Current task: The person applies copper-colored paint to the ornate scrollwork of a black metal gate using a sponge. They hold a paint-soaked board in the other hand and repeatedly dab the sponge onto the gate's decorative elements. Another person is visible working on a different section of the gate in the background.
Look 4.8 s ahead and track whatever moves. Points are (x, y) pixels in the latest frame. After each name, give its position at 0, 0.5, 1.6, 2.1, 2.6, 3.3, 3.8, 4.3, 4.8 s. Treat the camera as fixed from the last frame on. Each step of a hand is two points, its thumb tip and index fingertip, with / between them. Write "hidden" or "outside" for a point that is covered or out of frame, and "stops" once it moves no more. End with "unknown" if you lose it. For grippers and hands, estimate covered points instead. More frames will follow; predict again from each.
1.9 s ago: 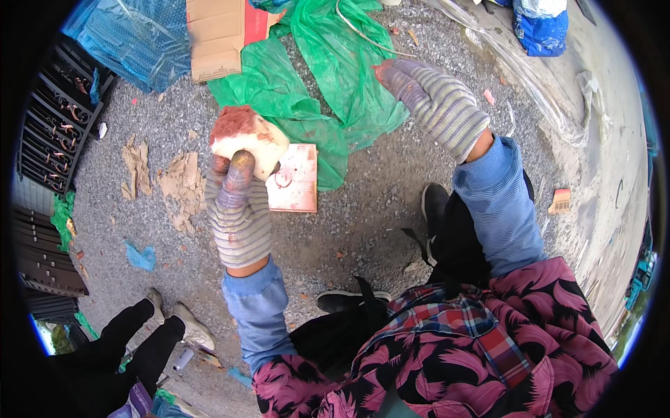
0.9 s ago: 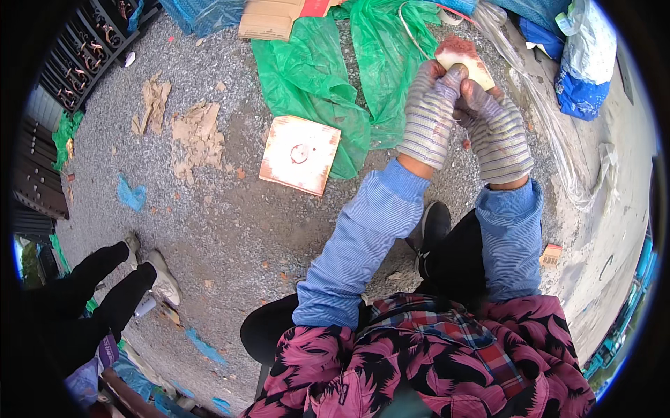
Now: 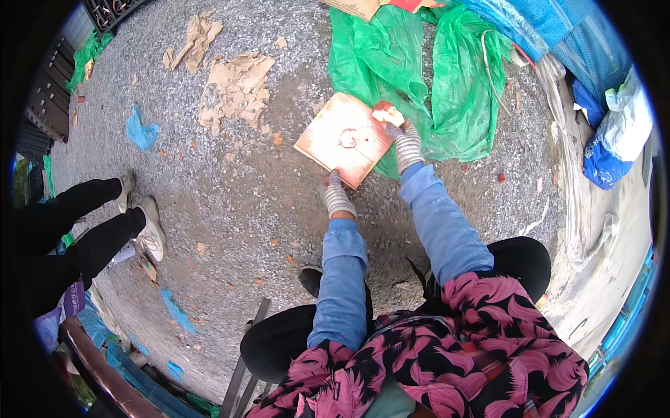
paint-stained yellow sponge: (387, 114) (412, 70) hidden hidden hidden hidden hidden hidden hidden
copper-paint-covered cardboard palette: (347, 139) (339, 123) hidden hidden hidden hidden hidden hidden hidden
left hand: (333, 170)/(334, 173) (327, 157)/(329, 149) unknown
right hand: (384, 122)/(392, 116) (423, 79)/(428, 65) unknown

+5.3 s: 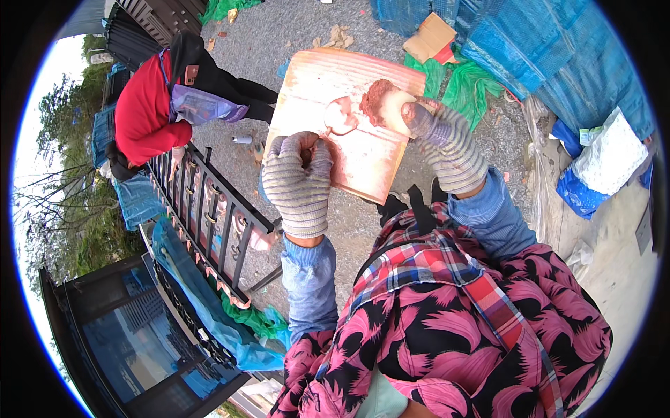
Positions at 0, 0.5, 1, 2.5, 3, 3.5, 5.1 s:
paint-stained yellow sponge: (388, 107) (386, 113) (384, 118) (404, 130) (297, 186) (239, 274) (210, 247)
copper-paint-covered cardboard palette: (343, 121) (344, 125) (344, 130) (356, 145) (265, 265) (257, 306) (262, 305)
left hand: (318, 145)/(314, 141) (329, 146)/(323, 139) (329, 146)/(322, 145) (347, 186)/(356, 163) (269, 291)/(275, 271) (257, 329)/(264, 311) (264, 324)/(274, 314)
right hand: (408, 111)/(397, 109) (402, 121)/(398, 114) (403, 123)/(396, 116) (419, 133)/(405, 123) (297, 192)/(301, 171) (235, 280)/(236, 260) (215, 251)/(207, 245)

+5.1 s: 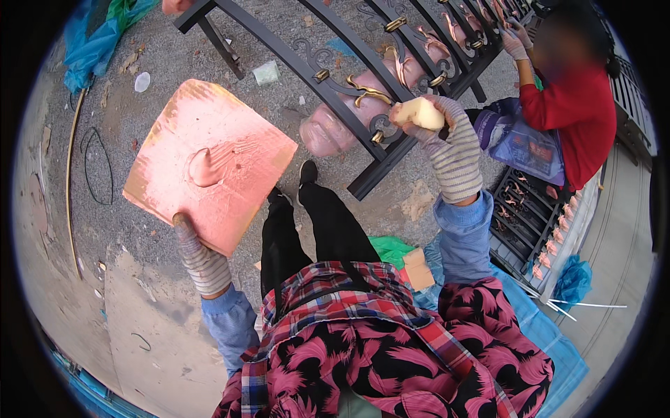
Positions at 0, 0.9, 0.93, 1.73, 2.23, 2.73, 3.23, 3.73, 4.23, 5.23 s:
paint-stained yellow sponge: (419, 114) (311, 63) (312, 61) (308, 55) (310, 59) (321, 58) (322, 53) (323, 49) (320, 50) (327, 53)
left hand: (176, 219)/(188, 193) (186, 223)/(196, 208) stops
right hand: (407, 131)/(426, 102) (306, 79)/(316, 52) (307, 77)/(318, 50) (304, 71)/(309, 46) (310, 69)/(311, 46) (321, 71)/(317, 47) (323, 67)/(317, 44) (329, 60)/(315, 39) (322, 56)/(319, 35) (325, 63)/(322, 44)

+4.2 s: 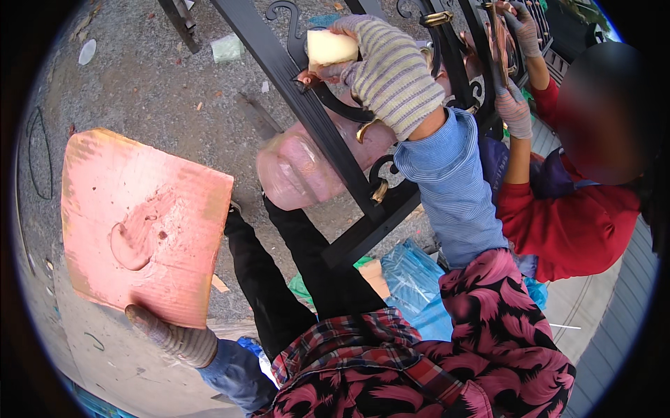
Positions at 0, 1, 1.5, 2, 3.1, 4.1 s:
paint-stained yellow sponge: (331, 49) (345, 60) (336, 52) (381, 52) (356, 92) (383, 64)
copper-paint-covered cardboard palette: (142, 227) (145, 226) (149, 226) (193, 202) (175, 219) hidden
left hand: (131, 313)/(130, 280) (133, 315)/(132, 283) (133, 319)/(139, 276) (163, 295)/(164, 256) (156, 308)/(160, 263) unknown
right hand: (333, 61)/(337, 24) (336, 75)/(342, 41) (337, 73)/(329, 27) (352, 90)/(389, 27) (339, 114)/(366, 69) (358, 87)/(396, 45)

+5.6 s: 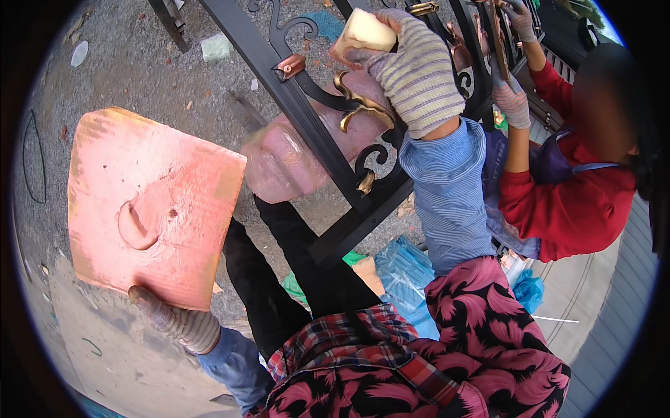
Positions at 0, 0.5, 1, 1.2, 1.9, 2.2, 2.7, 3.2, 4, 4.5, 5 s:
paint-stained yellow sponge: (364, 34) (362, 75) (372, 65) (367, 73) (380, 67) (383, 84) (386, 97) (368, 103) (393, 98) (368, 140) (313, 159)
copper-paint-covered cardboard palette: (151, 207) (154, 207) (157, 208) (158, 208) (161, 203) (163, 201) (165, 197) (171, 183) (187, 166) (262, 140) (251, 126)
right hand: (346, 63)/(368, 22) (355, 93)/(367, 56) (354, 86)/(370, 47) (354, 89)/(370, 53) (368, 85)/(382, 52) (373, 100)/(380, 68) (385, 103)/(387, 84) (365, 116)/(380, 84) (385, 109)/(399, 81) (349, 169)/(378, 115) (332, 173)/(332, 128)

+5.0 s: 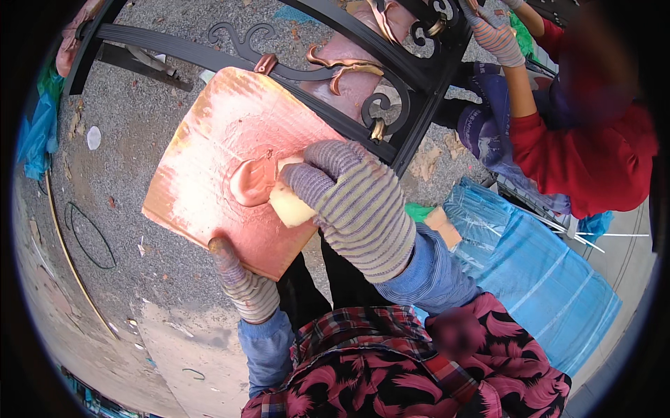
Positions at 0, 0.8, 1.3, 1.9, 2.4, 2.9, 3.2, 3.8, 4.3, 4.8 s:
paint-stained yellow sponge: (293, 199) (387, 100) (440, 162) (424, 155) (426, 130) (378, 135) (360, 128) (376, 128) (361, 116) (376, 111)
copper-paint-covered cardboard palette: (247, 172) (146, 121) (97, 137) (74, 140) (68, 140) (79, 131) (77, 135) (79, 134) (74, 140) (72, 141)
left hand: (210, 246)/(225, 212) (103, 187)/(115, 164) (94, 208)/(81, 190) (70, 209)/(75, 183) (89, 208)/(66, 191) (71, 200)/(83, 169) (75, 194)/(82, 174) (79, 200)/(74, 176) (75, 202)/(76, 181) (72, 201)/(77, 185)
right hand: (317, 198)/(296, 168) (379, 108)/(396, 85) (441, 174)/(444, 152) (432, 158)/(433, 136) (422, 126)/(424, 114) (371, 146)/(393, 123) (363, 140)/(377, 112) (369, 135)/(386, 112) (359, 130)/(378, 101) (373, 125)/(381, 95)

